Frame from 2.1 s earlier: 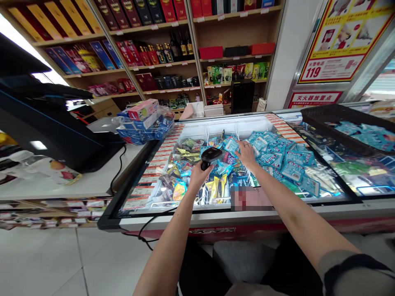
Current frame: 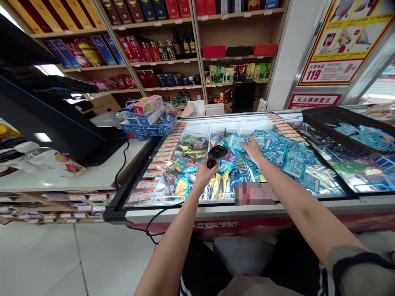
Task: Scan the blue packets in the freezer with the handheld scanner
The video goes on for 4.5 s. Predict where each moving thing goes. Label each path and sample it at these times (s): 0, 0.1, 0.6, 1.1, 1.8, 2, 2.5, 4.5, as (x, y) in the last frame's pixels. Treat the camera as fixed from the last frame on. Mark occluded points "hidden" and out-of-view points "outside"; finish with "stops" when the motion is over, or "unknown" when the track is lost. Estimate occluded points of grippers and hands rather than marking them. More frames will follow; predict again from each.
blue packet: hidden (237, 144) (238, 145) (237, 144) (238, 145) (237, 145) (236, 144) (227, 148)

